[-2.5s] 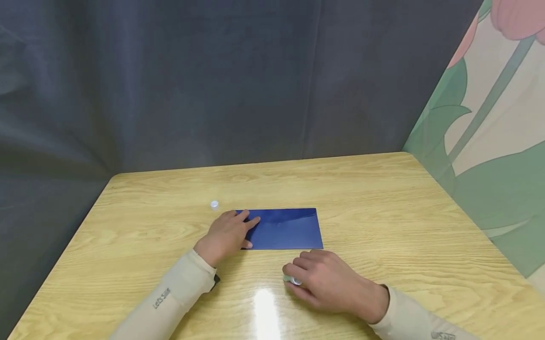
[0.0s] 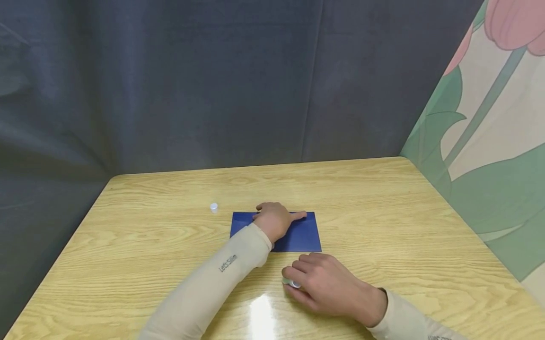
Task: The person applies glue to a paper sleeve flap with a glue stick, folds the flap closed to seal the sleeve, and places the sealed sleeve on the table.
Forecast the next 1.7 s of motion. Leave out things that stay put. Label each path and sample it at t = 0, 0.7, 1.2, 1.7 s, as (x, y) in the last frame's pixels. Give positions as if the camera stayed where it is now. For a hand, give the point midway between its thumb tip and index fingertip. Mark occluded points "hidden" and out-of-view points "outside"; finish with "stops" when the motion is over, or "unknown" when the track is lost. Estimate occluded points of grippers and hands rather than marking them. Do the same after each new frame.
left hand: (298, 228) (285, 236) (272, 240) (273, 238)

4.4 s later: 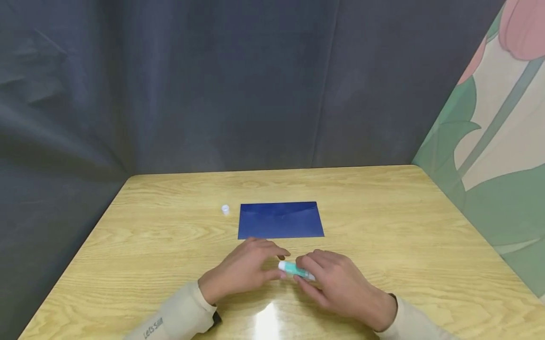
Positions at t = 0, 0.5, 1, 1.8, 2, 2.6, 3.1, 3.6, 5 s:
green and white glue stick: (297, 271) (296, 269) (287, 263) (288, 254) stops
left hand: (294, 268) (296, 273) (287, 266) (287, 259) stops
right hand: (302, 274) (302, 272) (305, 265) (310, 254) (310, 256) (309, 257) (309, 261) (312, 263) (310, 258)

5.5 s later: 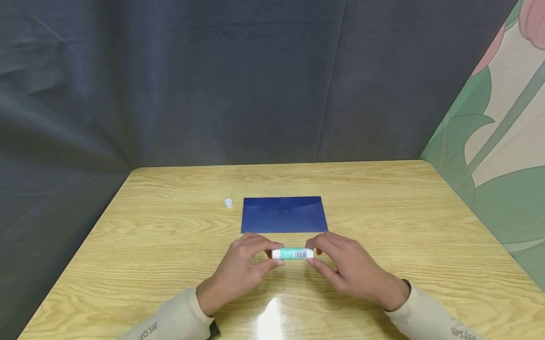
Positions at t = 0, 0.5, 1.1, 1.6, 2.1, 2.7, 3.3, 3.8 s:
green and white glue stick: (293, 253) (294, 255) (295, 259) (293, 255) (292, 253) (294, 255) (303, 269) (306, 265)
left hand: (290, 258) (291, 260) (294, 263) (291, 259) (289, 255) (291, 260) (301, 270) (286, 253)
right hand: (313, 257) (315, 261) (323, 263) (314, 261) (311, 257) (315, 258) (301, 270) (304, 266)

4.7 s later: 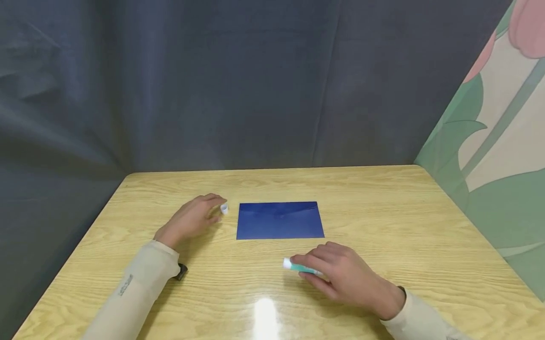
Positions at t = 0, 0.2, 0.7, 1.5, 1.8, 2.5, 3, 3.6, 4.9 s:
small white glue cap: (224, 209) (225, 210) (225, 222) (223, 229) (224, 229) (233, 235) (251, 250) (263, 258) (275, 265)
left hand: (230, 210) (231, 214) (231, 226) (232, 234) (232, 234) (243, 239) (261, 255) (271, 263) (283, 271)

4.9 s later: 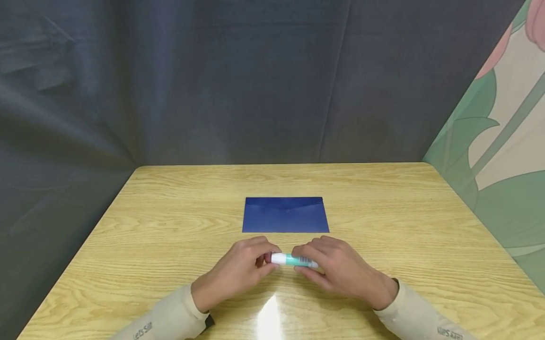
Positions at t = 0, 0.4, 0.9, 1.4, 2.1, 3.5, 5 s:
green and white glue stick: (299, 261) (294, 250) (294, 250) (294, 253) (294, 257) (292, 259) (300, 252)
left hand: (287, 263) (281, 256) (281, 256) (281, 261) (280, 267) (281, 266) (262, 250)
right hand: (301, 264) (306, 254) (306, 253) (308, 257) (310, 262) (309, 264) (310, 259)

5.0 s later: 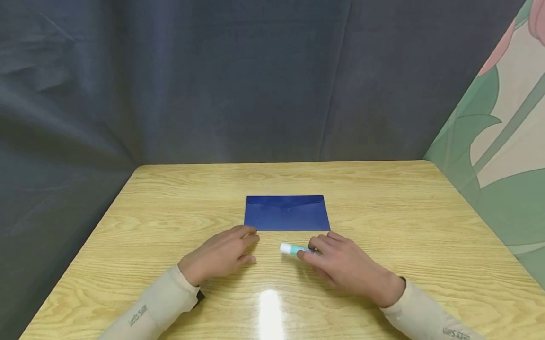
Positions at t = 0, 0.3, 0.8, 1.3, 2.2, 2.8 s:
green and white glue stick: (301, 251) (305, 245) (319, 225) (332, 223) (328, 217) (329, 217)
small white glue cap: (286, 248) (292, 242) (312, 222) (326, 215) (325, 205) (327, 204)
right hand: (311, 258) (317, 251) (335, 234) (338, 230) (334, 226) (333, 226)

